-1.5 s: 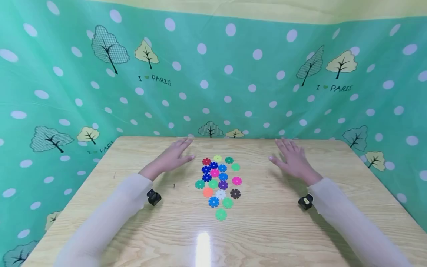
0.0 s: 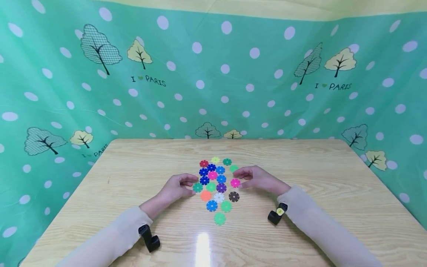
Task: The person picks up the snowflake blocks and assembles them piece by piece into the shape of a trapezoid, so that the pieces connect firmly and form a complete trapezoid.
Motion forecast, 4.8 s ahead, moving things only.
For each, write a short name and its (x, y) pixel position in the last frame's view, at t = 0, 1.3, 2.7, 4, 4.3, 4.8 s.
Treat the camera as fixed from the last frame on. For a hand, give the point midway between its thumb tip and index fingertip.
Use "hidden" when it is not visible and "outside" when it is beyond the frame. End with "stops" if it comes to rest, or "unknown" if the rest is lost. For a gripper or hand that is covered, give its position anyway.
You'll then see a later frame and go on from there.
teal green snowflake block: (197, 188) (198, 189) (196, 184) (218, 173) (222, 173) (225, 174)
pink snowflake block: (236, 183) (236, 184) (239, 183) (234, 172) stops
left hand: (194, 188) (195, 190) (194, 185) (217, 174) (221, 174) (224, 175)
right hand: (234, 182) (232, 184) (236, 183) (234, 173) stops

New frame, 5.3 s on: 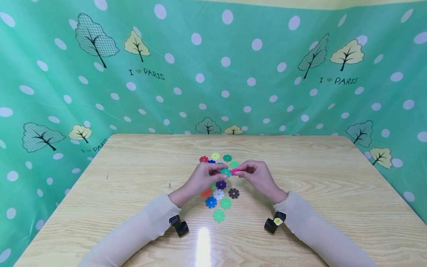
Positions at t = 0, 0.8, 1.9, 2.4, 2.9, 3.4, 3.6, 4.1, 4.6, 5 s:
teal green snowflake block: (226, 173) (226, 171) (227, 171) (227, 171) (227, 171) (229, 168) stops
dark blue snowflake block: hidden hidden (204, 177) (198, 178) (200, 170) (213, 165) (216, 165) (220, 165) stops
left hand: (226, 173) (216, 170) (202, 178) (200, 179) (201, 173) (210, 166) (213, 167) (219, 166) stops

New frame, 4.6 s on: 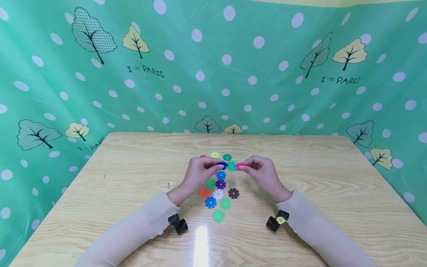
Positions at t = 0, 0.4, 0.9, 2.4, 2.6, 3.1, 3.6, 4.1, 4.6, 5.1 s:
teal green snowflake block: (232, 166) (231, 167) (232, 166) (241, 172) stops
pink snowflake block: (240, 166) (239, 167) (240, 166) (247, 177) (247, 177) (249, 177) (249, 177) (249, 176) hidden hidden
dark blue snowflake block: (223, 165) (223, 165) (223, 164) (233, 169) stops
dark blue snowflake block: hidden hidden hidden (201, 169) (200, 168) (199, 168) (196, 168) (202, 170) (217, 167) (225, 166)
left hand: (221, 167) (222, 166) (219, 164) (199, 168) (198, 167) (197, 168) (196, 169) (200, 169) (215, 167) (223, 165)

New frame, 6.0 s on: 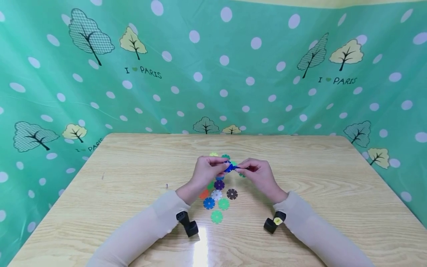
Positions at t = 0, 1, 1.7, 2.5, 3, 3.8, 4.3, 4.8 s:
red snowflake block: hidden hidden (202, 158) (196, 159) (206, 161) (219, 164) (223, 163) (224, 164)
left hand: (227, 163) (205, 159) (199, 158) (195, 162) (203, 161) (217, 163) (220, 162) (221, 165)

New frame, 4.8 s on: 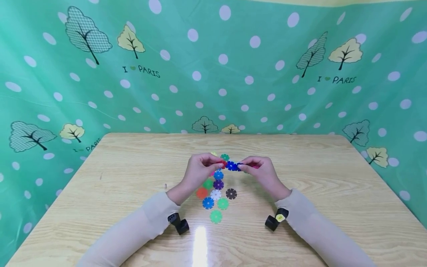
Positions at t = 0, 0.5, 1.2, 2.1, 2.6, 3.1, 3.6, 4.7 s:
teal green snowflake block: hidden hidden hidden hidden (249, 178) (252, 185) (251, 185) (248, 189)
pink snowflake block: hidden hidden hidden hidden (254, 181) (258, 189) (257, 192) (253, 198)
dark blue snowflake block: (239, 166) (239, 168) (239, 168) (239, 168) (241, 175) (246, 179) stops
dark blue snowflake block: (232, 165) (232, 168) (231, 167) (232, 166) (234, 170) (239, 176) stops
red snowflake block: (223, 164) (224, 166) (224, 165) (224, 163) (228, 166) (232, 170) (234, 166) (235, 167)
left hand: (220, 164) (222, 167) (222, 164) (219, 161) (224, 165) (229, 168) (206, 163) (205, 163)

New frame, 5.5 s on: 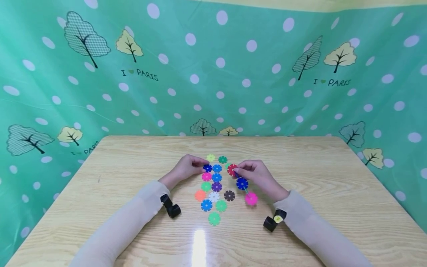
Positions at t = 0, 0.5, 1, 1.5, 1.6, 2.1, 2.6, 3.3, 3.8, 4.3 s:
teal green snowflake block: (246, 191) (246, 192) (245, 193) (246, 193) (245, 193) (246, 194) (246, 193) (245, 193) (247, 198) (247, 200)
pink snowflake block: (252, 199) (250, 200) (249, 201) (250, 201) (250, 201) (250, 201) (250, 201) (249, 202) (251, 206) (251, 210)
red snowflake block: (232, 170) (232, 171) (232, 170) (233, 170) (233, 170) (232, 172) (233, 172) (232, 172) (233, 175) (233, 178)
dark blue snowflake block: (207, 168) (204, 170) (199, 167) (200, 165) (203, 166) (219, 170) (223, 169) (224, 171) (226, 172) (227, 175)
left hand: (204, 168) (203, 170) (198, 168) (196, 165) (198, 166) (215, 171) (219, 171) (220, 171) (221, 173) (222, 176)

